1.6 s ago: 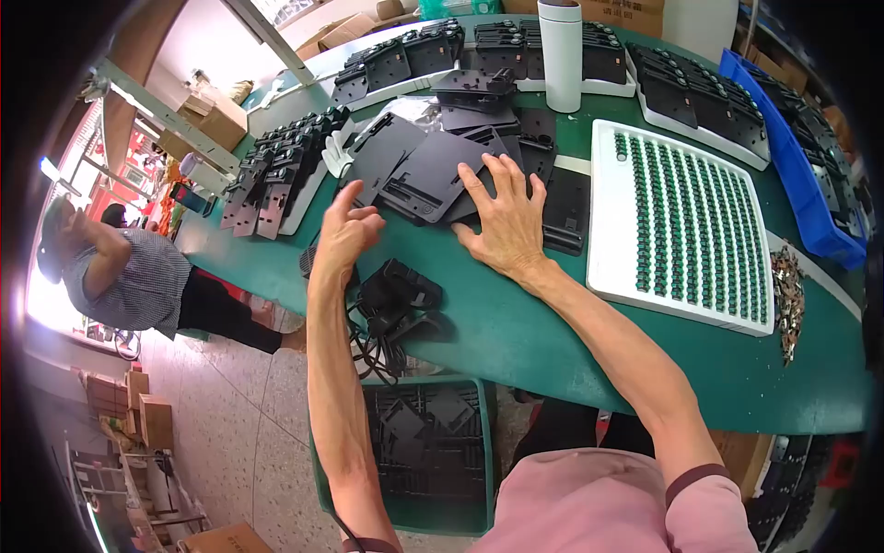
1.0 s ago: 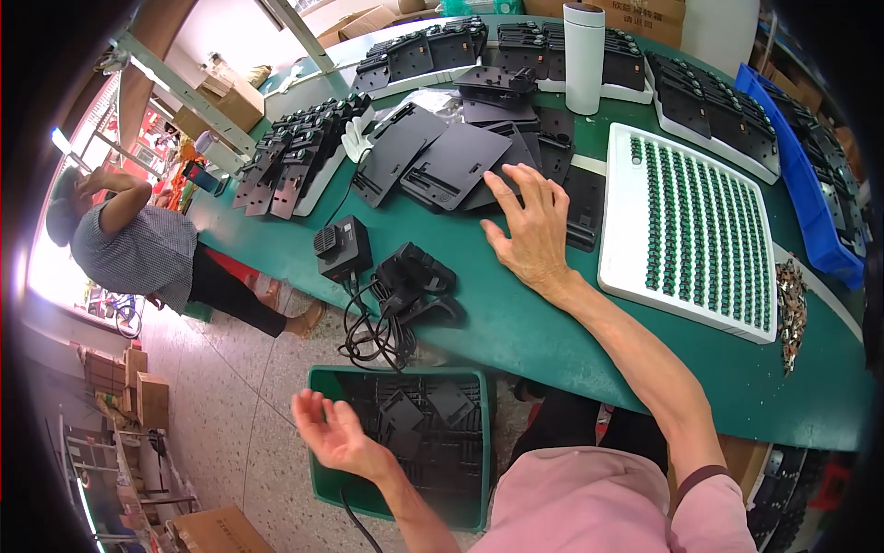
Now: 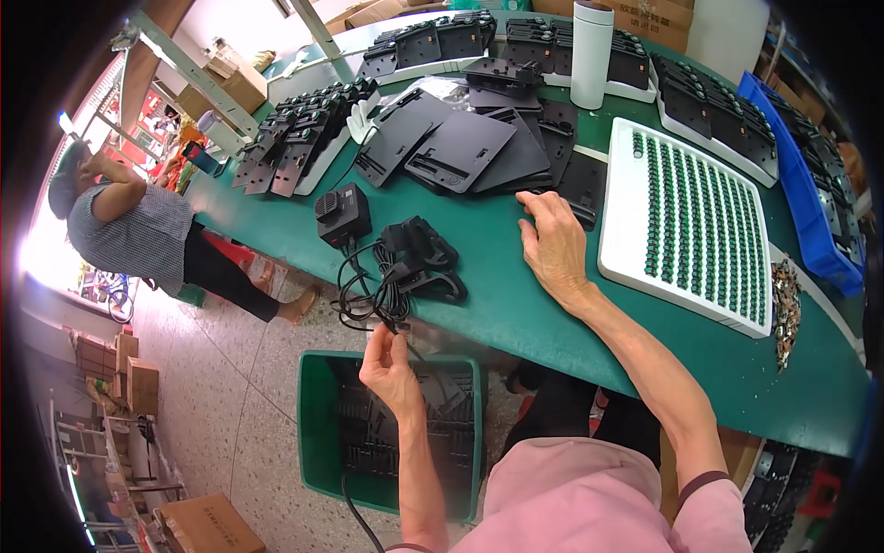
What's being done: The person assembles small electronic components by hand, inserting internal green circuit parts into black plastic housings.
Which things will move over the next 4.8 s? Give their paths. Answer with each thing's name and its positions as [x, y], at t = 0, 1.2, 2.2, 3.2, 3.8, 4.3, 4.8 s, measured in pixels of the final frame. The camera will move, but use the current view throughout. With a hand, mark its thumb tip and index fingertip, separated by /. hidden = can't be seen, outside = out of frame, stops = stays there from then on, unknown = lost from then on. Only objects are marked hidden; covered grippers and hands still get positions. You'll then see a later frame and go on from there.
flat black plastic plate: [398, 135] [398, 135] [405, 132] [411, 104] [454, 108] stops
left hand: [402, 334]/[385, 321] [368, 301]/[324, 239] [385, 185]/[377, 162] [388, 128]/[388, 130] [437, 143]/[446, 127] [459, 223]/[464, 166] [542, 403]/[545, 390]
right hand: [525, 224]/[523, 198] [462, 269]/[464, 230] [491, 267]/[471, 231] [488, 267]/[469, 242] [484, 267]/[465, 244] [502, 254]/[481, 232] [502, 255]/[490, 229]

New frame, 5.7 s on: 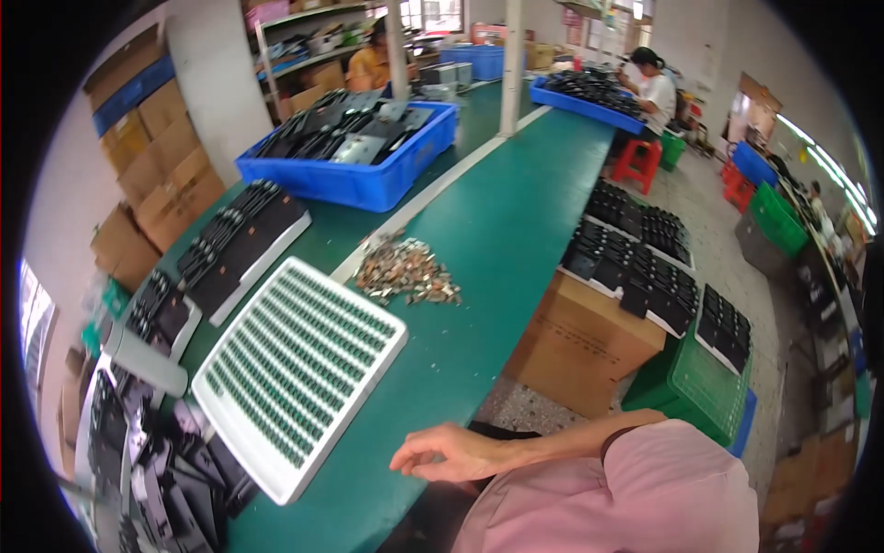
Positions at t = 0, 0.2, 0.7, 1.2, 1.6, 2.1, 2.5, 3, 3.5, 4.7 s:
left hand: outside outside/[335, 550] outside outside outside outside outside outside outside [345, 431]/[338, 412]
right hand: [412, 473]/[394, 468] [410, 474]/[391, 468] [409, 475]/[389, 470] [411, 474]/[391, 468] [408, 471]/[390, 466] [400, 471]/[386, 466] [393, 469]/[382, 462] [387, 469]/[378, 463] [388, 469]/[378, 462] [388, 479]/[380, 472]

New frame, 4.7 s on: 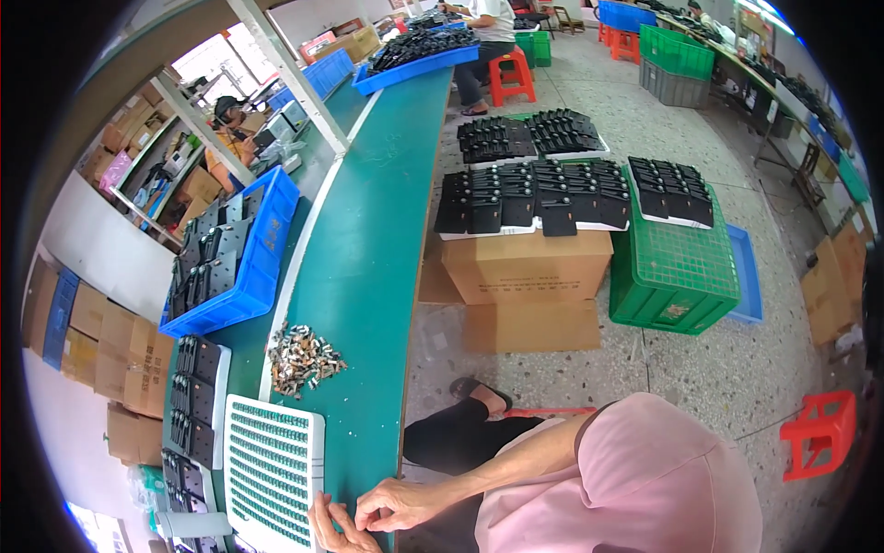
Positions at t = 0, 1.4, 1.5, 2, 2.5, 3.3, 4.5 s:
left hand: [329, 507]/[318, 495] [332, 495]/[319, 490] [331, 495]/[320, 491] [339, 494]/[327, 493] [349, 493]/[335, 491] [372, 490]/[350, 481] [370, 481]/[356, 480]
right hand: [373, 531]/[365, 528] [492, 432]/[486, 416] [495, 433]/[488, 416] [496, 428]/[491, 412] [506, 411]/[505, 400] [509, 399]/[503, 387] [511, 388]/[505, 375]

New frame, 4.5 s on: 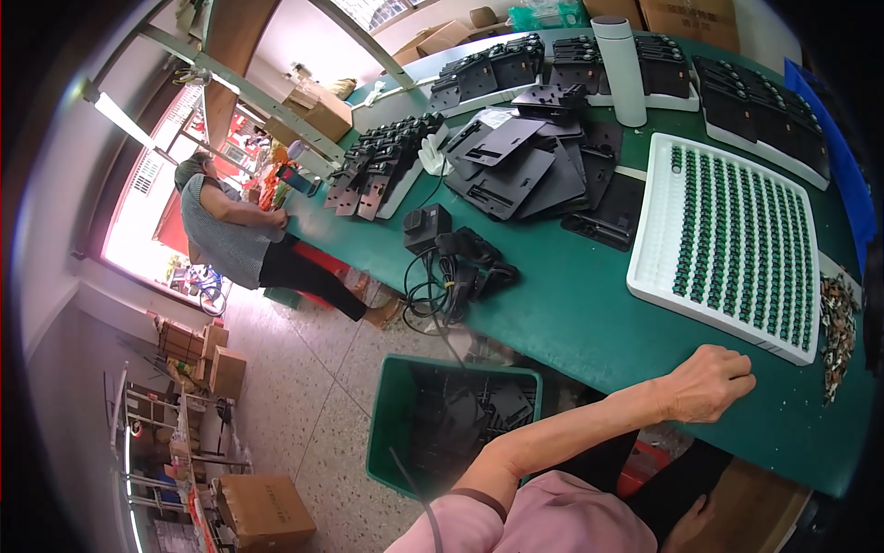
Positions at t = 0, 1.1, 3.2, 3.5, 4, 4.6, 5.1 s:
left hand: [734, 397]/[742, 383] [739, 378]/[735, 342] [731, 376]/[731, 350] [736, 378]/[735, 354] [733, 378]/[731, 351] [707, 386]/[724, 383] [671, 403]/[689, 397]
right hand: [701, 499]/[711, 494] [676, 527]/[682, 530] [677, 530]/[678, 526] [675, 531]/[677, 526] [675, 532]/[677, 527] outside unknown

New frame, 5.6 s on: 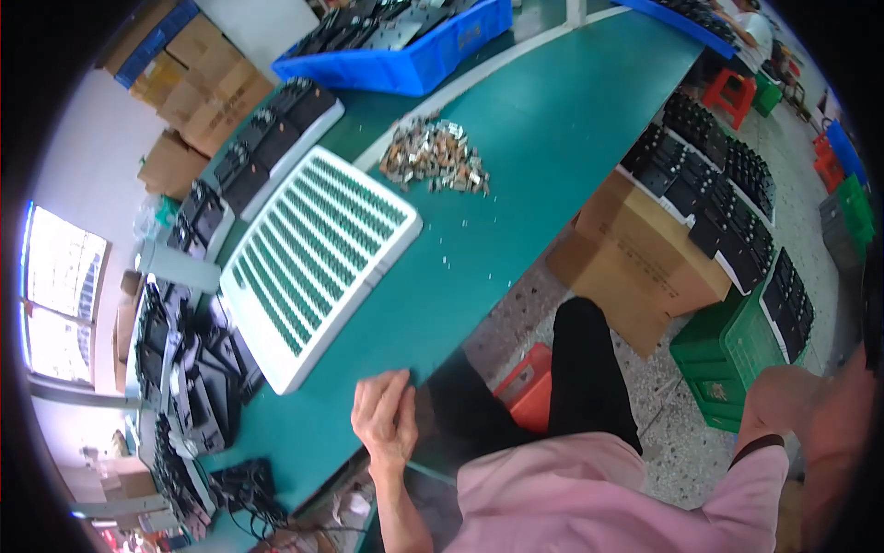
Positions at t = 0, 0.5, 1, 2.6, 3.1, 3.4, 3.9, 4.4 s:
left hand: [407, 391]/[403, 376] [397, 414]/[388, 402] [465, 462]/[459, 452] [530, 486]/[520, 482] [525, 475]/[513, 471] [514, 477]/[502, 473] [575, 519]/[562, 528] [617, 512]/[616, 522]

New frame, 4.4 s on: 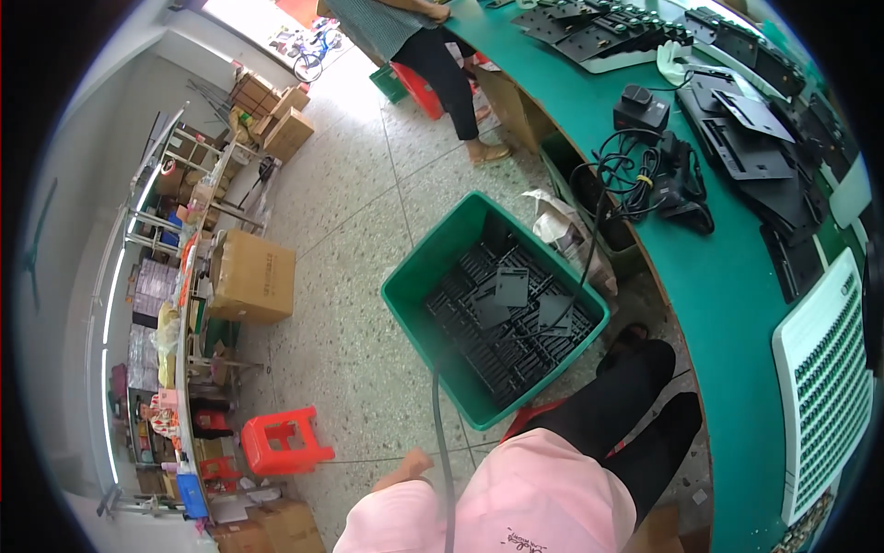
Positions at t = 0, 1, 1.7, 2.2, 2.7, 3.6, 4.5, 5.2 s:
red plastic stool: [532, 415] [532, 415] [556, 465] [569, 494] [567, 486] [543, 514] [528, 518] [539, 520]
left hand: [438, 466]/[426, 458] [505, 469]/[506, 464] [674, 460]/[695, 460] [710, 440]/[715, 436] [717, 422]/[720, 422] [712, 392]/[715, 405] [730, 406]/[733, 403] [744, 409]/[745, 405]
right hand: outside [713, 452]/[714, 433] [629, 521]/[633, 516] [552, 493]/[559, 507] [554, 489]/[555, 512] [538, 532]/outside [508, 496]/[493, 487] [519, 490]/[511, 489]

